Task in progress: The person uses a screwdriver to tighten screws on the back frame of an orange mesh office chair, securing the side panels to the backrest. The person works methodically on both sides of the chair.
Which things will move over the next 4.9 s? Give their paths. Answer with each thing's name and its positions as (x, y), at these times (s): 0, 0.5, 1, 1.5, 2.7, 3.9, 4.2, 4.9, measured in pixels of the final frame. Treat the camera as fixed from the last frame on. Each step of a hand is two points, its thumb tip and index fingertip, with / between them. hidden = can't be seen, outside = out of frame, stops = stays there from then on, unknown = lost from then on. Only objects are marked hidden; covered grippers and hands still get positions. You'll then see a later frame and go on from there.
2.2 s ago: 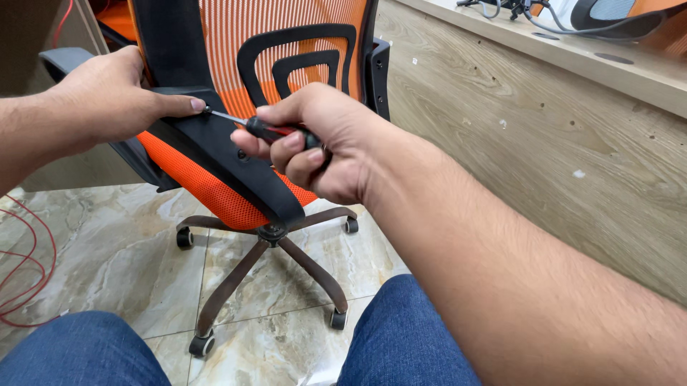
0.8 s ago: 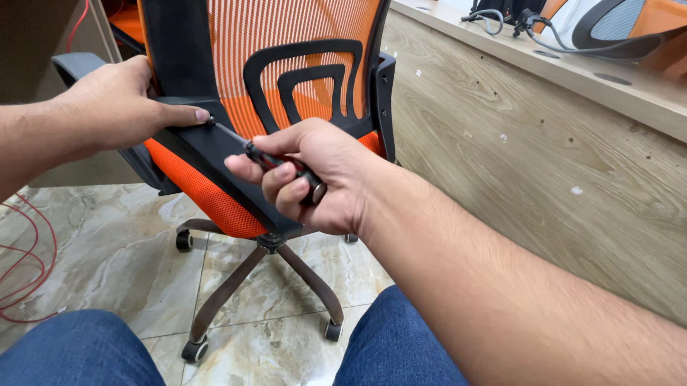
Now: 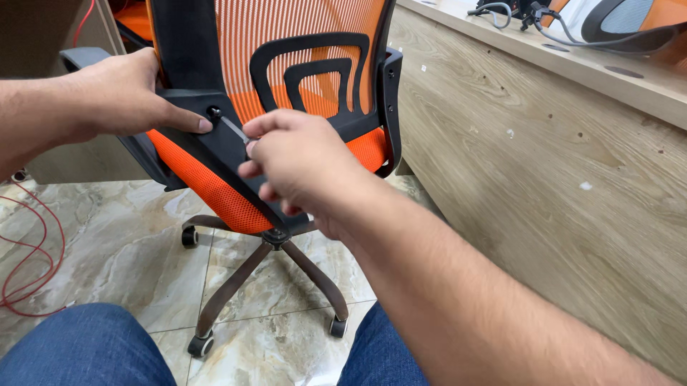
black and red screwdriver: (247, 140) (270, 130) (248, 132) (263, 141) (266, 138) (275, 153) (264, 149) (264, 150)
right hand: (262, 152)/(260, 153) (265, 108)/(253, 127) (264, 135)/(274, 154) (277, 158)/(260, 140) (270, 149)/(273, 147) (272, 129)/(258, 142) (264, 166)/(253, 151) (261, 178)/(251, 157)

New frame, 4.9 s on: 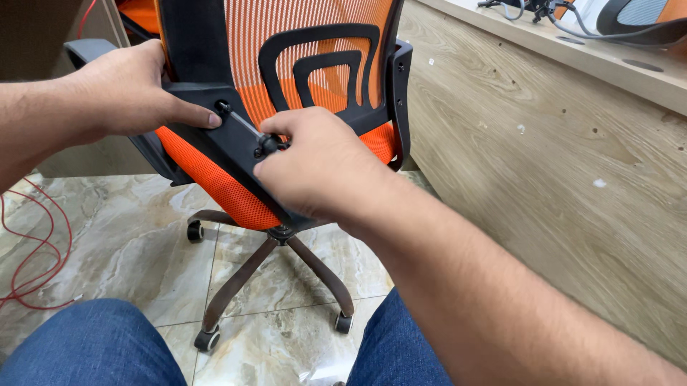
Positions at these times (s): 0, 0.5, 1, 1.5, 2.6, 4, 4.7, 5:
black and red screwdriver: (268, 143) (268, 150) (280, 149) (279, 143) (259, 141) (264, 143) (279, 153) (270, 138)
right hand: (267, 172)/(256, 150) (269, 168)/(249, 144) (266, 125)/(249, 140) (277, 119)/(265, 132) (261, 161)/(259, 142) (275, 168)/(261, 150) (264, 138)/(255, 127) (260, 150)/(254, 140)

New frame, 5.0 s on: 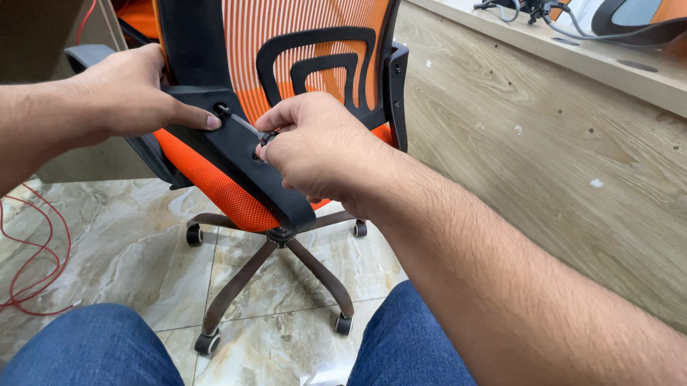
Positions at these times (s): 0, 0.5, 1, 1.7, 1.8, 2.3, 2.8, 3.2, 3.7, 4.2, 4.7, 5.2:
black and red screwdriver: (267, 138) (280, 137) (307, 139) (333, 138) (334, 140) (311, 133) (320, 144) (319, 146) (316, 149) (316, 138) (314, 134) (292, 100)
orange mesh office chair: (276, 103) (277, 105) (288, 105) (291, 107) (291, 108) (287, 107) stops
left hand: (212, 128)/(187, 84) (215, 128)/(180, 82) (225, 131)/(173, 89) (237, 131)/(170, 84) (237, 129)/(170, 84) (229, 131)/(174, 85) (232, 129)/(174, 84) (236, 130)/(171, 86) (235, 129)/(174, 84) (231, 129)/(173, 83) (232, 130)/(169, 89) (231, 132)/(168, 91)
right hand: (257, 151)/(251, 141) (277, 153)/(270, 135) (310, 154)/(300, 139) (347, 121)/(323, 137) (350, 125)/(323, 141) (313, 146)/(320, 139) (319, 162)/(336, 172) (329, 149)/(327, 162) (320, 146)/(326, 182) (309, 151)/(333, 135) (320, 160)/(326, 157) (256, 99)/(261, 126)

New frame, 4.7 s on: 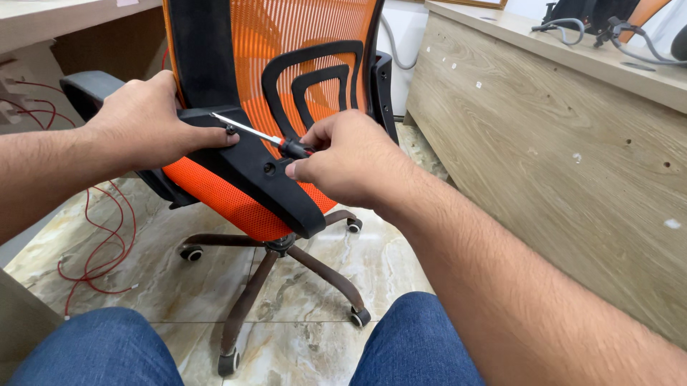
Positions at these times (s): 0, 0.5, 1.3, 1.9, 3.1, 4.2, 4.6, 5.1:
black and red screwdriver: (292, 148) (278, 115) (265, 121) (261, 115) (276, 116) (280, 140) stops
left hand: (228, 143)/(179, 104) (227, 144)/(177, 106) (227, 142)/(170, 107) (221, 148)/(175, 109) (212, 140)/(176, 107) stops
right hand: (296, 174)/(305, 171) (241, 114)/(247, 139) (226, 127)/(239, 153) (227, 141)/(240, 149) (225, 139)/(243, 140) (233, 128)/(241, 142) (237, 130)/(238, 140) (243, 130)/(235, 139)

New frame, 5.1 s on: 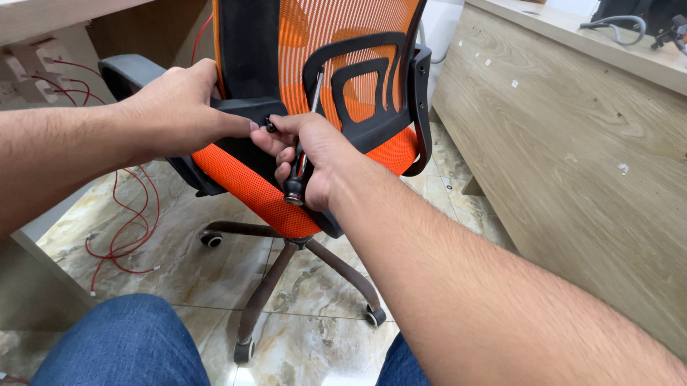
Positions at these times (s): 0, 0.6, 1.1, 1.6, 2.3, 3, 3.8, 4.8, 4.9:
black and red screwdriver: (308, 131) (314, 128) (341, 141) (351, 139) (359, 133) (349, 128) (335, 108) (346, 138) (348, 140)
orange mesh office chair: (320, 107) (320, 107) (317, 113) (307, 113) (293, 113) stops
black screw: (269, 125) (280, 121) (289, 138) (303, 142) (300, 138) (297, 134) hidden hidden hidden
left hand: (247, 131)/(213, 100) (252, 133)/(215, 97) (270, 127)/(214, 92) (247, 128)/(211, 95) (224, 122)/(179, 84) (227, 117)/(180, 56) (294, 124)/(286, 142) (236, 136)/(217, 159) (240, 130)/(227, 158)
right hand: (275, 119)/(268, 128) (288, 124)/(287, 130) (301, 140)/(295, 150) (310, 139)/(317, 142) (313, 137)/(322, 145) (310, 136)/(308, 138) (283, 93)/(293, 119) (307, 141)/(307, 149) (310, 143)/(308, 151)

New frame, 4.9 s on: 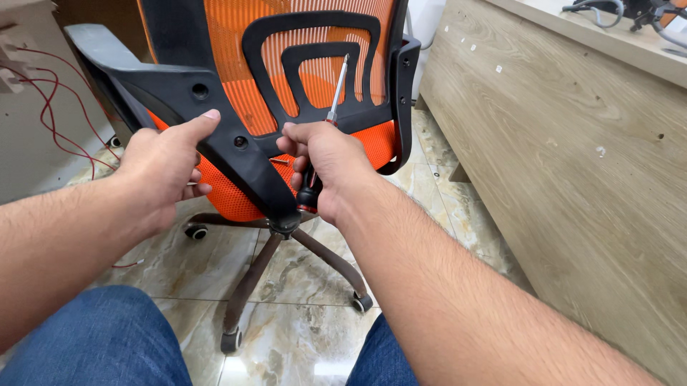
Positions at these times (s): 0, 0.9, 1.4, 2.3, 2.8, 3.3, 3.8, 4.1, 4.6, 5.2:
black and red screwdriver: (328, 124) (331, 114) (336, 166) (327, 169) (326, 158) (281, 151) (283, 182) (276, 184) (283, 188) (285, 185)
left hand: (213, 115)/(201, 144) (141, 80)/(161, 121) (150, 42)/(143, 24) (187, 67)/(141, 68) (175, 63)/(143, 73) (182, 65)/(131, 42) (169, 89)/(161, 123) (202, 116)/(196, 130) (212, 121)/(210, 140) (214, 123)/(215, 139)
right hand: (289, 128)/(287, 136) (297, 117)/(293, 125) (330, 143)/(323, 139) (318, 144)/(314, 147) (318, 135)/(308, 138) (275, 163)/(264, 139) (279, 197)/(275, 170) (269, 197)/(266, 171) (265, 163)/(258, 172) (267, 162)/(262, 168)

